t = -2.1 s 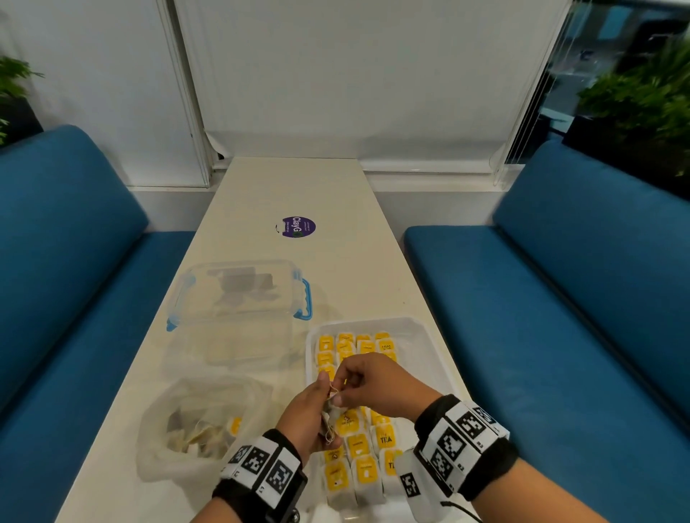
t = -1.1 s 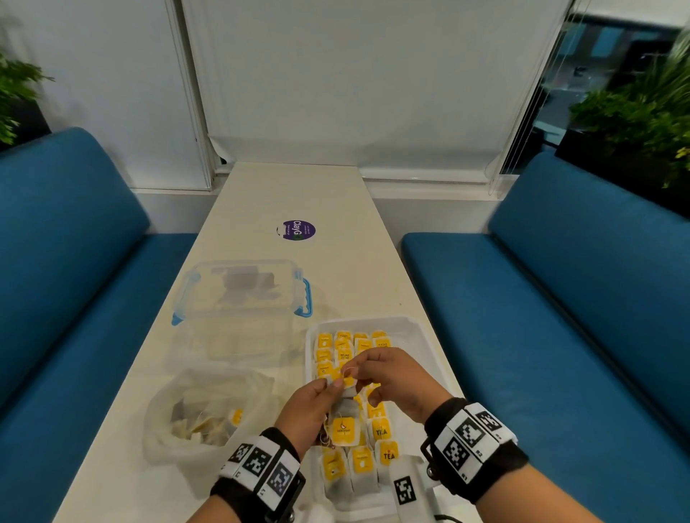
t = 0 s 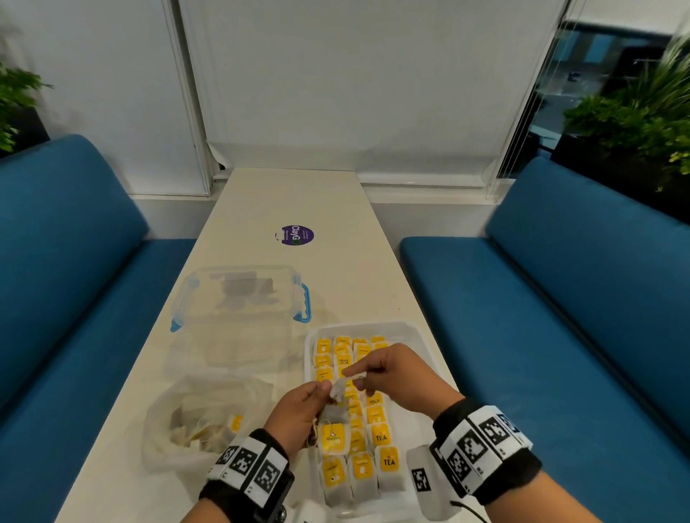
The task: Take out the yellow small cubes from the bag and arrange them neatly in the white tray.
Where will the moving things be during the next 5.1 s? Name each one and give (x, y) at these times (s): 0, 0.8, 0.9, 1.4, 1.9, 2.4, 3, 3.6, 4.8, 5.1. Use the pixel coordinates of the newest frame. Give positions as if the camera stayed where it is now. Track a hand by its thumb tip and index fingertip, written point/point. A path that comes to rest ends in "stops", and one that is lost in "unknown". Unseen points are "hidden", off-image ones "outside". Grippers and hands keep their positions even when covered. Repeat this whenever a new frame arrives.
small bunch of tea bags: (317, 427) (316, 422) (315, 422) (317, 414) (316, 416) (322, 411) (320, 427) (323, 433) (329, 411) (336, 413)
yellow-tagged tea bag: (340, 389) (390, 369) (393, 363) (393, 378) (387, 377) (387, 377) (387, 377) (387, 377) hidden hidden
yellow-tagged tea bag: (332, 436) (330, 433) (332, 431) (333, 420) (333, 421) (341, 402) (359, 395) (404, 380) (394, 388) hidden
yellow-tagged tea bag: hidden hidden hidden hidden hidden hidden hidden (331, 416) (337, 387) (344, 374)
left hand: (328, 379)/(339, 401) (325, 382)/(334, 402) (326, 381)/(336, 400) (326, 375)/(335, 390) (328, 378)/(337, 388) (325, 370)/(327, 362) (330, 385)/(330, 382) (324, 402)/(334, 394) (327, 369)/(330, 359) (344, 364)/(351, 365)
right hand: (354, 380)/(341, 372) (394, 366)/(402, 368) (400, 360)/(406, 360) (403, 378)/(390, 371) (387, 358)/(391, 349) (334, 402)/(351, 394) (363, 392)/(363, 390) (412, 374)/(403, 371) (356, 362)/(376, 372) (348, 381)/(361, 377)

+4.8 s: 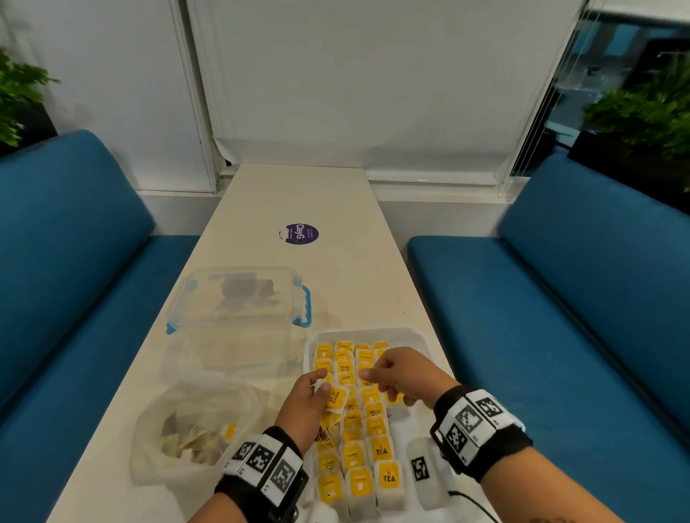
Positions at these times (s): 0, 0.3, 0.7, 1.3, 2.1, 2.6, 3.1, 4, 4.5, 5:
small bunch of tea bags: (327, 423) (333, 427) (340, 435) (333, 444) (322, 443) (336, 424) (342, 431) (334, 431) hidden hidden
yellow-tagged tea bag: (336, 398) (342, 385) (361, 392) (403, 383) (397, 411) hidden hidden (398, 415) hidden hidden
yellow-tagged tea bag: hidden hidden hidden hidden hidden (350, 415) (368, 413) (369, 372) (402, 404) (401, 429)
left hand: (326, 378)/(329, 368) (343, 375)/(350, 376) (355, 394)/(355, 396) (343, 416)/(344, 405) (332, 413)/(336, 403) (346, 397)/(353, 378) (353, 396)/(355, 377) (343, 387)/(346, 395) (321, 424)/(336, 397) (331, 430)/(338, 409)
right hand: (356, 373)/(378, 384) (347, 394)/(361, 390) (366, 396)/(373, 388) (401, 368)/(405, 376) (396, 407)/(409, 411) (342, 400)/(363, 399) (370, 405)/(369, 391) (370, 364)/(374, 371) (402, 392)/(405, 397) (403, 426)/(417, 429)

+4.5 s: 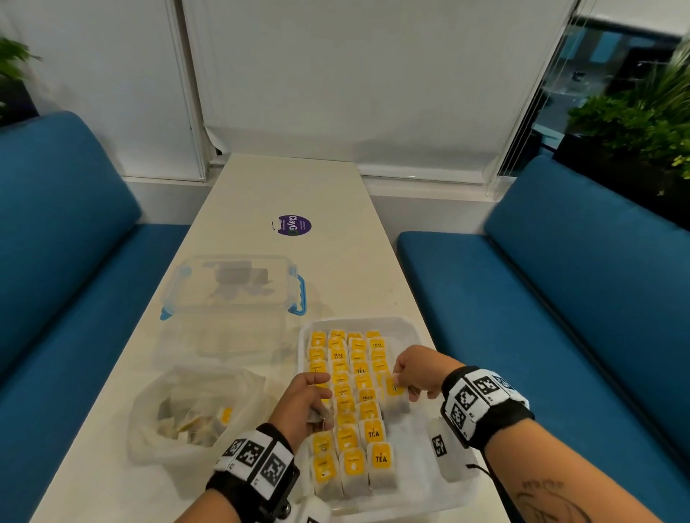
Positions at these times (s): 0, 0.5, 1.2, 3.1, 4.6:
translucent plastic bag: (195, 419) (195, 419) (195, 419) (195, 419) (195, 469)
yellow-tagged tea bag: (395, 388) (392, 412) (395, 416) hidden hidden
yellow-tagged tea bag: (320, 413) (325, 410) (347, 394) (399, 432) (400, 431)
left hand: (316, 407)/(331, 382) (326, 412)/(333, 393) (360, 377)/(356, 377) (318, 439)/(311, 381) (142, 403)/(144, 403)
right hand: (394, 377)/(396, 383) (394, 410)/(407, 412) (354, 381)/(354, 379) (403, 429)/(419, 437) (182, 441)/(165, 438)

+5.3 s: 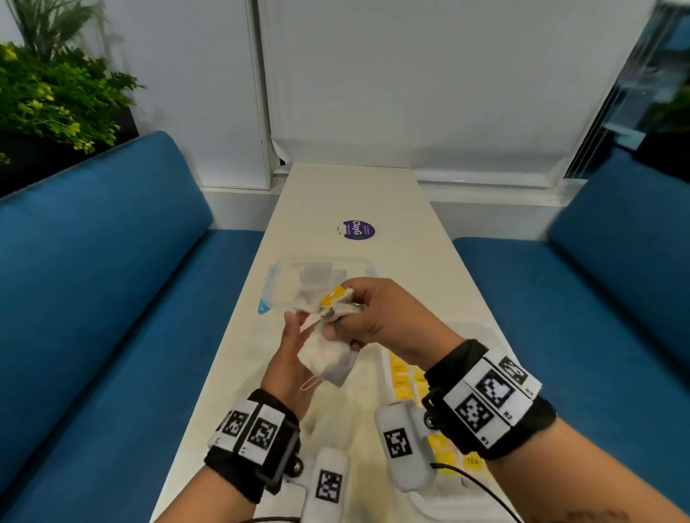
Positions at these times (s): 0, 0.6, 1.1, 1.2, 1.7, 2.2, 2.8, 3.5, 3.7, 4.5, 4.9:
large bunch of tea bags: (329, 345) (469, 366) (472, 401) (472, 399) (457, 397) (474, 436) (446, 402) (429, 394) (430, 394) (426, 402) (449, 392)
yellow-tagged tea bag: hidden hidden hidden (477, 380) (453, 365) (484, 401) (490, 360) (507, 448) (503, 463) (499, 458) (499, 457)
left hand: (290, 310)/(341, 312) (431, 336)/(496, 345) (482, 364)/(472, 351) (472, 357)/(478, 355) (483, 387)/(475, 371) (501, 430)/(496, 411) (468, 401)/(466, 387) (441, 388)/(447, 375) (443, 388)/(448, 374) (438, 397)/(444, 382) (467, 398)/(468, 367)
right hand: (323, 332)/(330, 320) (473, 352)/(488, 348) (479, 380)/(481, 364) (481, 382)/(487, 366) (467, 371)/(480, 375) (492, 411)/(472, 393) (491, 354)/(505, 353) (499, 436)/(503, 435) (501, 452)/(505, 452) (496, 437)/(502, 426) (482, 383)/(473, 367)

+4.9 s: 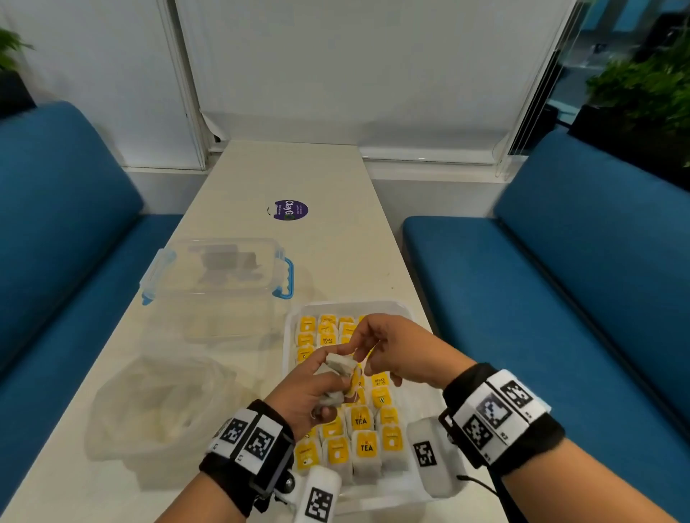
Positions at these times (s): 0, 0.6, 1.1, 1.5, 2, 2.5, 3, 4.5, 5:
large bunch of tea bags: (335, 378) (336, 375) (318, 378) (311, 379) (313, 380) (314, 382) (315, 384) (329, 381) (337, 370)
yellow-tagged tea bag: (359, 369) (378, 353) (394, 324) (386, 319) (385, 325) (384, 319) stops
yellow-tagged tea bag: hidden hidden hidden hidden hidden hidden hidden (359, 335) (354, 364)
left hand: (351, 384)/(356, 351) (343, 370)/(355, 340) (327, 366)/(333, 349) (320, 366)/(326, 351) (322, 370)/(327, 353) (323, 372)/(330, 355) (319, 360)/(332, 354) (336, 350)/(345, 352) (355, 359)/(349, 367)
right hand: (365, 367)/(353, 352) (377, 355)/(379, 348) (398, 317)/(389, 315) (392, 308)/(389, 311) (389, 310)/(389, 311) (392, 297)/(390, 302) (397, 293)/(394, 287) (369, 329)/(373, 325) (360, 347)/(357, 335)

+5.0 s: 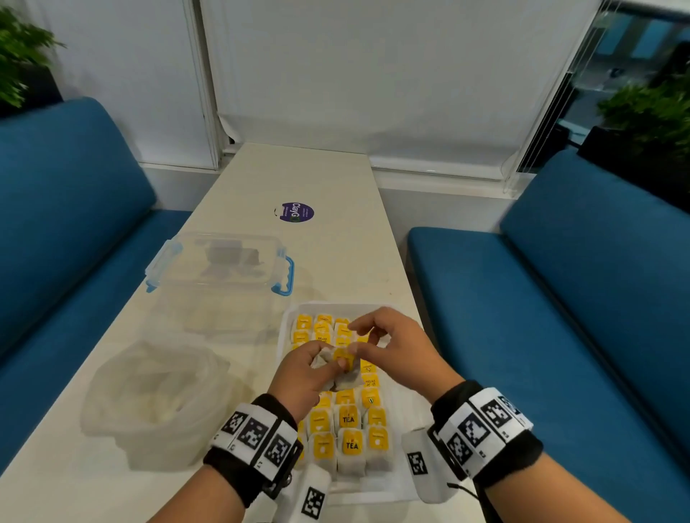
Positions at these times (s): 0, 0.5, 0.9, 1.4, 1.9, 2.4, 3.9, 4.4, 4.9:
large bunch of tea bags: (327, 366) (330, 366) (304, 356) (304, 370) (304, 375) (306, 377) (303, 390) stops
yellow-tagged tea bag: (344, 360) (363, 364) (355, 359) (386, 343) (391, 352) (384, 336) hidden (380, 332) hidden
yellow-tagged tea bag: hidden hidden hidden hidden hidden hidden (382, 346) (395, 362) (385, 349)
left hand: (345, 356)/(339, 363) (343, 353)/(347, 357) (312, 339)/(319, 345) (313, 353)/(318, 359) (314, 359)/(319, 361) (317, 363)/(321, 365) stops
right hand: (351, 345)/(348, 333) (357, 346)/(361, 347) (365, 356)/(367, 355) (394, 325)/(388, 328) (390, 334)/(388, 334) (388, 310)/(388, 314) (374, 340)/(377, 341) (401, 346)/(397, 350) (385, 327)/(383, 327)

